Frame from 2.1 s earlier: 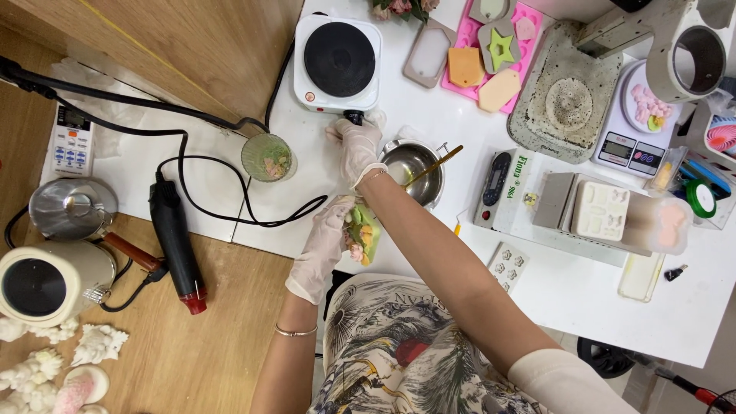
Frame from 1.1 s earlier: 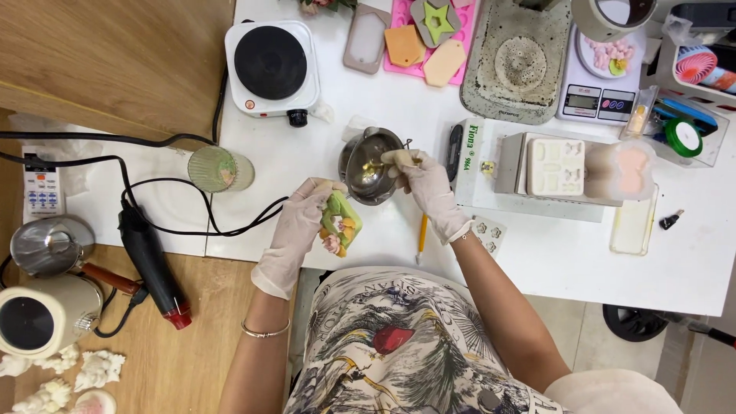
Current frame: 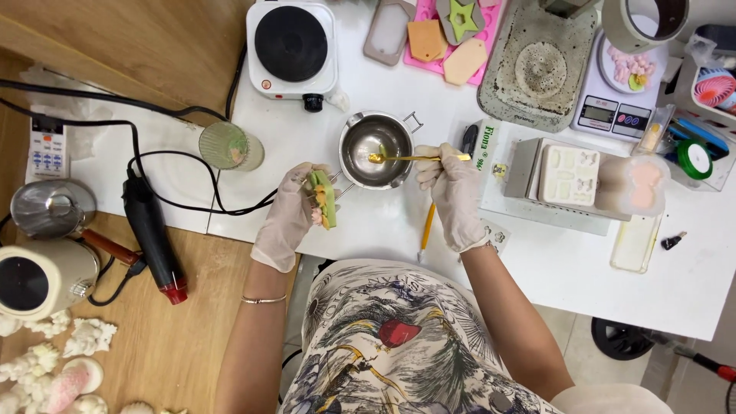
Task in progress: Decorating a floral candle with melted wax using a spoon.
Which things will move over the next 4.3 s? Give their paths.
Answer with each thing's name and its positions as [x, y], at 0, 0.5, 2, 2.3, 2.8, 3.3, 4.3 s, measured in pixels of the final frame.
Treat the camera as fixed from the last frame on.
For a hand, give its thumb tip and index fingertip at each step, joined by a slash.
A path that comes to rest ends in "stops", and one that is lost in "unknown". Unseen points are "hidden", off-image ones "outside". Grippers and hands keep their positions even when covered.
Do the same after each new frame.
green floral candle: [322, 198] [322, 161] [336, 120] [339, 117] [337, 118] [337, 117] [300, 140]
gold spoon: [419, 158] [428, 146] [373, 166] [366, 168] [366, 167] [356, 170] [414, 158]
left hand: [305, 165]/[323, 168] [283, 145]/[304, 141] [289, 131]/[319, 109] [294, 126]/[322, 108] [291, 127]/[324, 105] [292, 123]/[322, 102] [265, 141]/[291, 118]
right hand: [447, 146]/[423, 152] [480, 128]/[447, 133] [407, 160]/[386, 151] [397, 167]/[380, 155] [391, 174]/[389, 163] [383, 183]/[387, 173] [435, 151]/[423, 150]

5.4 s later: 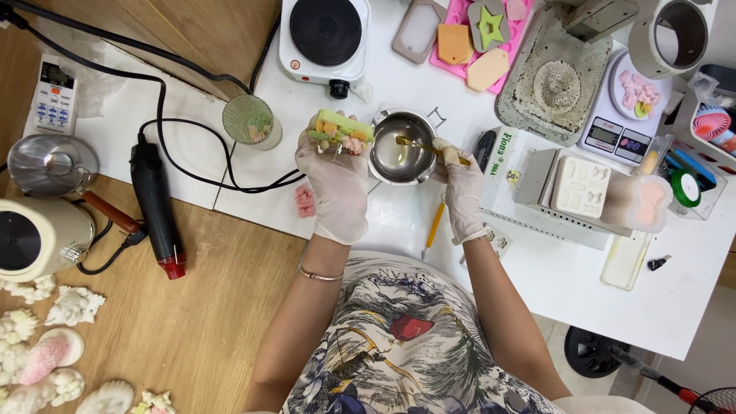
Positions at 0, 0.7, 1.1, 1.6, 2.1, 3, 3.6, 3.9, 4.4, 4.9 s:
green floral candle: [340, 131] [326, 156] [296, 194] [318, 195] [326, 190] [328, 174] [302, 197] [304, 202] [296, 173] [380, 119]
gold spoon: [431, 149] [446, 156] [453, 155] [444, 146] [440, 153] [434, 136] [440, 139] [437, 143] [440, 153] [508, 116]
steel melting pot with wire handle: [401, 147] [401, 147] [401, 147] [401, 147] [424, 151] [418, 157] [375, 155] stops
left hand: [308, 126]/[337, 116] [296, 151]/[315, 138] [266, 192]/[283, 177] [296, 187]/[309, 181] [296, 176]/[317, 168] [293, 160]/[321, 152] [279, 191]/[299, 178] [279, 197]/[302, 184] [270, 174]/[288, 161] [347, 115]/[358, 130]
right hand: [448, 148]/[441, 148] [457, 153]/[449, 153] [469, 151]/[456, 150] [457, 141]/[449, 141] [453, 150]/[444, 147] [447, 114]/[439, 127] [462, 122]/[444, 134] [469, 126]/[452, 136] [481, 138]/[461, 146] [562, 106]/[542, 115]

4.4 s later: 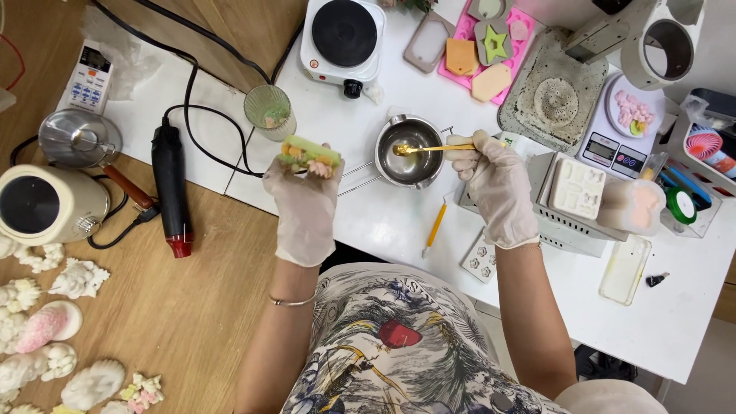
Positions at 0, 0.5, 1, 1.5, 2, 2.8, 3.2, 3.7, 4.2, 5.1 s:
green floral candle: [309, 156] [391, 107] [443, 100] [450, 96] [453, 96] [451, 91] [454, 90] [459, 84] [458, 78] [452, 75]
gold spoon: [444, 148] [506, 111] [511, 85] [515, 79] [529, 84] [536, 81] [536, 75] [526, 73] [535, 60] [537, 58]
left hand: [286, 154]/[303, 145] [360, 102]/[370, 115] [409, 90]/[433, 93] [415, 86]/[448, 83] [420, 88]/[443, 90] [415, 83]/[444, 85] [420, 80]/[445, 84] [420, 76]/[450, 78] [417, 71]/[450, 73] [416, 68]/[444, 71]
right hand: [482, 135]/[463, 142] [556, 101]/[538, 109] [550, 64]/[535, 79] [558, 53]/[523, 70] [563, 60]/[527, 75] [575, 54]/[536, 70] [587, 49]/[542, 70] [570, 43]/[537, 71] [593, 29]/[567, 60] [595, 31]/[569, 50]

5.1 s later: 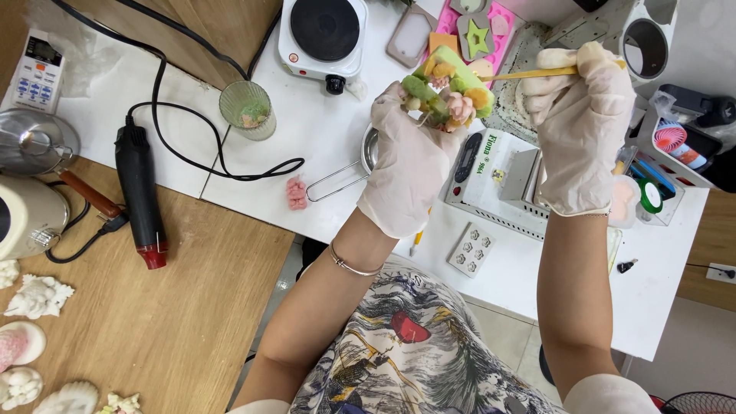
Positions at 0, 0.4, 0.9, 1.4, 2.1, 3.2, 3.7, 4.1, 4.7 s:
green floral candle: [446, 90] [443, 69] [451, 47] [477, 38] [518, 44] [531, 51] [480, 74] [469, 80] [438, 80]
gold spoon: [531, 74] [481, 136] hidden hidden hidden [516, 235] stops
left hand: [408, 81]/[438, 86] [392, 64]/[433, 70] [389, 53]/[416, 58] [406, 39]/[456, 26] [434, 39]/[490, 37] [447, 98]/[457, 60] [416, 104]/[419, 62] [429, 114]/[419, 63] [406, 101]/[403, 69]
right hand: [591, 50]/[564, 68] [502, 124]/[487, 131] [439, 178]/[434, 167] [449, 203]/[453, 178] [548, 91]/outside [617, 81]/[621, 43] [532, 86]/[531, 34] [515, 96]/[512, 41] [567, 71]/[550, 48]

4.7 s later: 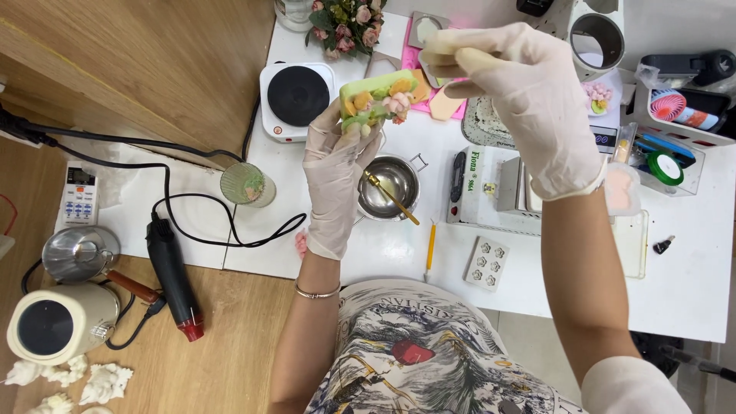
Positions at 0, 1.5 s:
green floral candle: [377, 100] [312, 110]
gold spoon: [391, 197] [410, 194]
left hand: [354, 125]/[347, 100] [296, 133]/[291, 114]
right hand: [456, 63]/[439, 49] [415, 210]/[419, 208]

